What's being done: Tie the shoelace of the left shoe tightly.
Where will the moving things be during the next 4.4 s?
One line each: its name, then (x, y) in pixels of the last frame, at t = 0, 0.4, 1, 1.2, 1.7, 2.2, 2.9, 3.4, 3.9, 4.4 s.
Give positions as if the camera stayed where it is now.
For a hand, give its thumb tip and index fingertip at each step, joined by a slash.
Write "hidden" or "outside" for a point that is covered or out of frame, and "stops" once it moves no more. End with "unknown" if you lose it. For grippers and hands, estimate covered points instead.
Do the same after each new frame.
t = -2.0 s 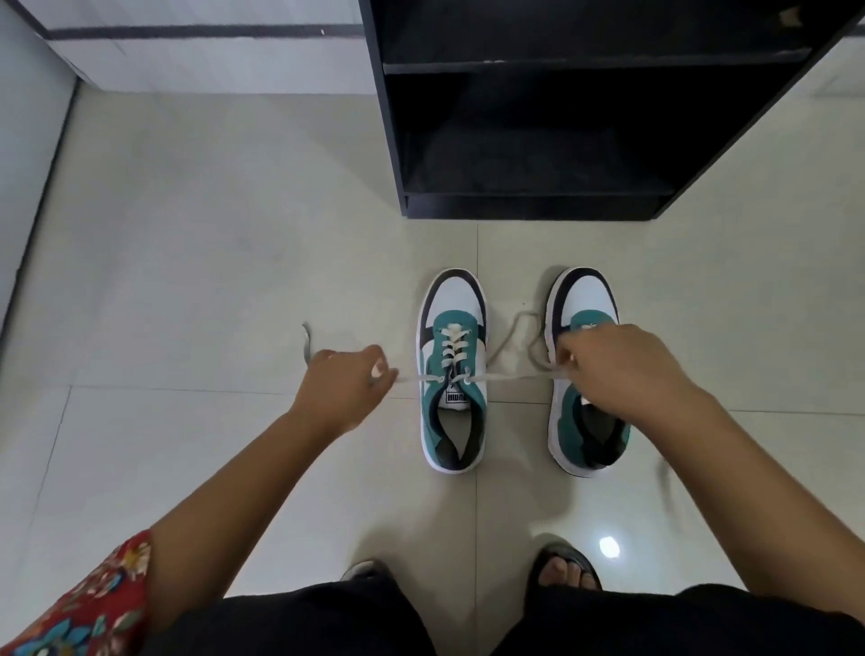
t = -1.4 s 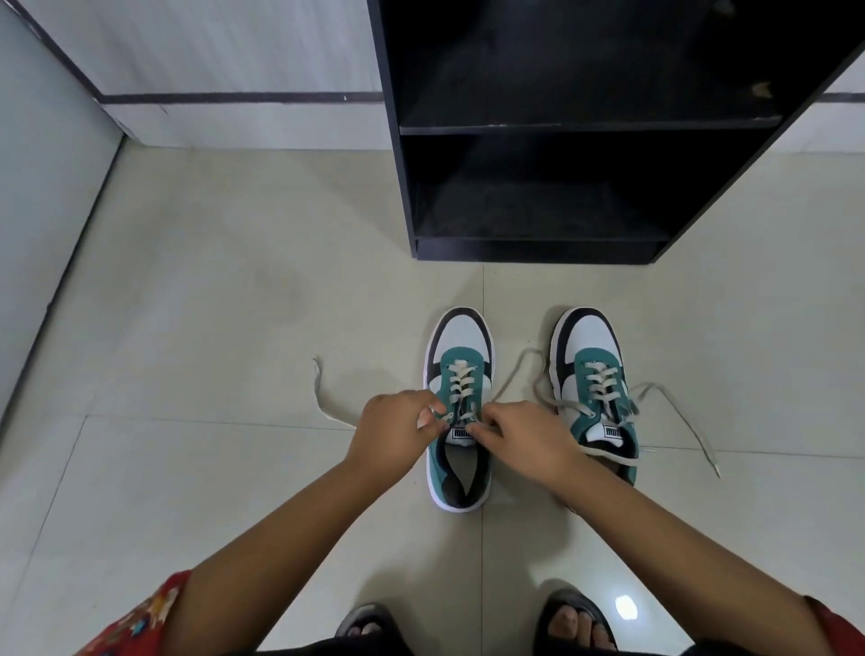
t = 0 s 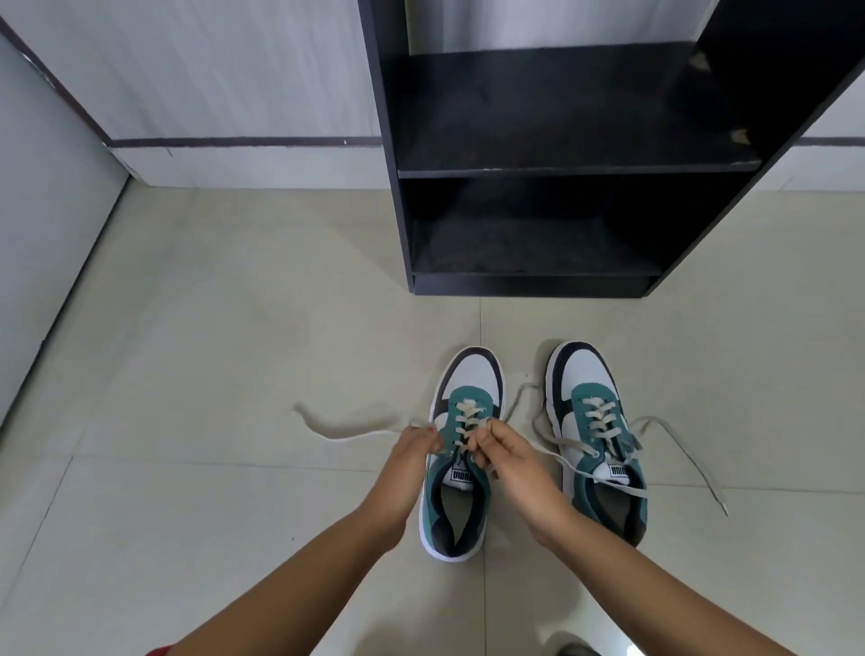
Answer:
left hand: (440, 432)/(454, 449) (457, 428)/(488, 405) (440, 438)/(435, 460) (447, 441)/(435, 469) (359, 399)/(336, 438) (438, 462)/(446, 447) (439, 461)/(449, 451) (410, 459)/(411, 470) (420, 419)/(455, 442) (452, 442)/(477, 436)
right hand: (477, 431)/(468, 450) (449, 448)/(456, 475) (459, 462)/(447, 426) (457, 454)/(456, 449) (572, 437)/(584, 456) (450, 492)/(481, 486) (473, 465)/(480, 468) (510, 466)/(516, 485) (496, 431)/(480, 451) (471, 439)/(474, 429)

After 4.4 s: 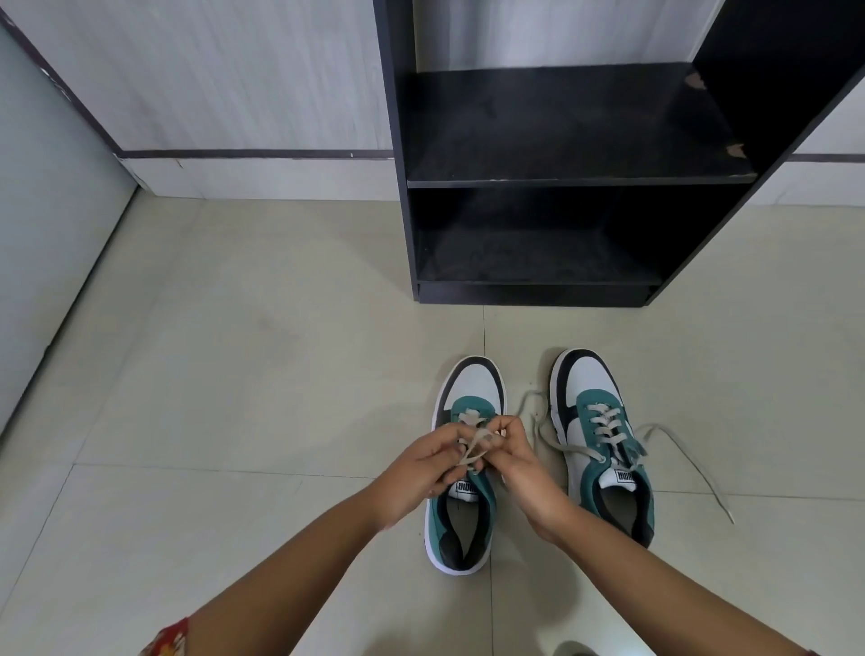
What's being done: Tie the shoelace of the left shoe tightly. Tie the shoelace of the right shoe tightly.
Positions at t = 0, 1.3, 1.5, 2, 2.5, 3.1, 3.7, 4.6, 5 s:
white and teal sneaker: (601, 449) (601, 449) (601, 449) (601, 449) (601, 449) (601, 449) (607, 454) (614, 458) (613, 464)
left hand: (460, 446)/(484, 440) (451, 455)/(454, 441) (468, 442)/(448, 442) (425, 432)/(430, 442) (406, 435)/(414, 444) (425, 446)/(405, 442) (597, 447)/(595, 428) (587, 439)/(565, 442) (529, 454)/(528, 457)
right hand: (478, 444)/(481, 434) (477, 420)/(474, 440) (473, 429)/(479, 474) (516, 463)/(512, 483) (527, 470)/(546, 492) (484, 486)/(480, 456) (643, 466)/(632, 445) (653, 462)/(679, 491) (661, 480)/(699, 506)

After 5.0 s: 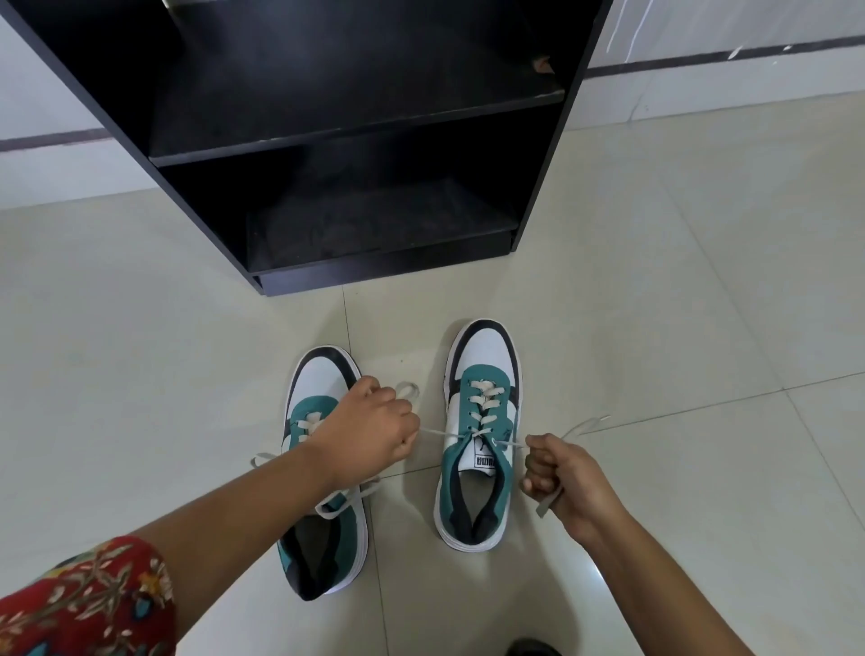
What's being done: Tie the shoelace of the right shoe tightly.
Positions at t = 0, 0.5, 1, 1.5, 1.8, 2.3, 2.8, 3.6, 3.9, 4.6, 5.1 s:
left hand: (396, 444)/(390, 450) (470, 419)/(459, 458) (469, 416)/(473, 412) (463, 418)/(473, 420) (463, 438)/(460, 452) (454, 400)/(451, 399) (445, 422)/(421, 421) (461, 441)/(457, 435) (434, 423)/(437, 422) (424, 426)/(429, 432) (456, 398)/(479, 408)
right hand: (525, 440)/(553, 464) (492, 432)/(514, 474) (498, 428)/(514, 483) (499, 425)/(486, 424) (477, 453)/(483, 444) (479, 458)/(470, 425) (488, 429)/(490, 450) (479, 460)/(490, 468) (505, 456)/(510, 453) (519, 453)/(509, 472) (500, 412)/(475, 403)

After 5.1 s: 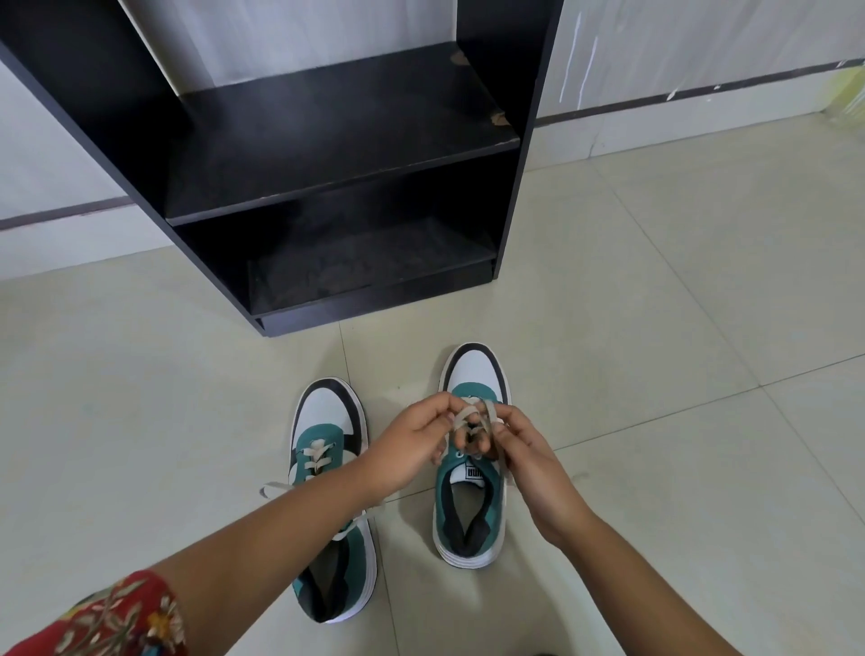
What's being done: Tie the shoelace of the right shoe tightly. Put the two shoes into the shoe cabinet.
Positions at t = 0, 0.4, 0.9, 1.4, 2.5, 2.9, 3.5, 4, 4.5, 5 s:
white and teal sneaker: (331, 499) (331, 499) (331, 499) (331, 499) (331, 499) (331, 499) (326, 491) (96, 226) outside outside
white and teal sneaker: (472, 454) (469, 455) (470, 455) (470, 455) (458, 451) (457, 458) (448, 453) (435, 203) outside outside
left hand: (450, 413)/(472, 420) (473, 430)/(475, 395) (470, 435)/(461, 427) (470, 441)/(464, 430) (407, 410)/(398, 413) (411, 433)/(396, 422) (345, 595)/(315, 583) unknown
right hand: (491, 423)/(468, 416) (481, 437)/(488, 429) (489, 427)/(486, 431) (491, 412)/(488, 445) (524, 463)/(537, 475) (497, 477)/(507, 493) (456, 540)/(468, 514) (548, 568)/(641, 509) outside outside

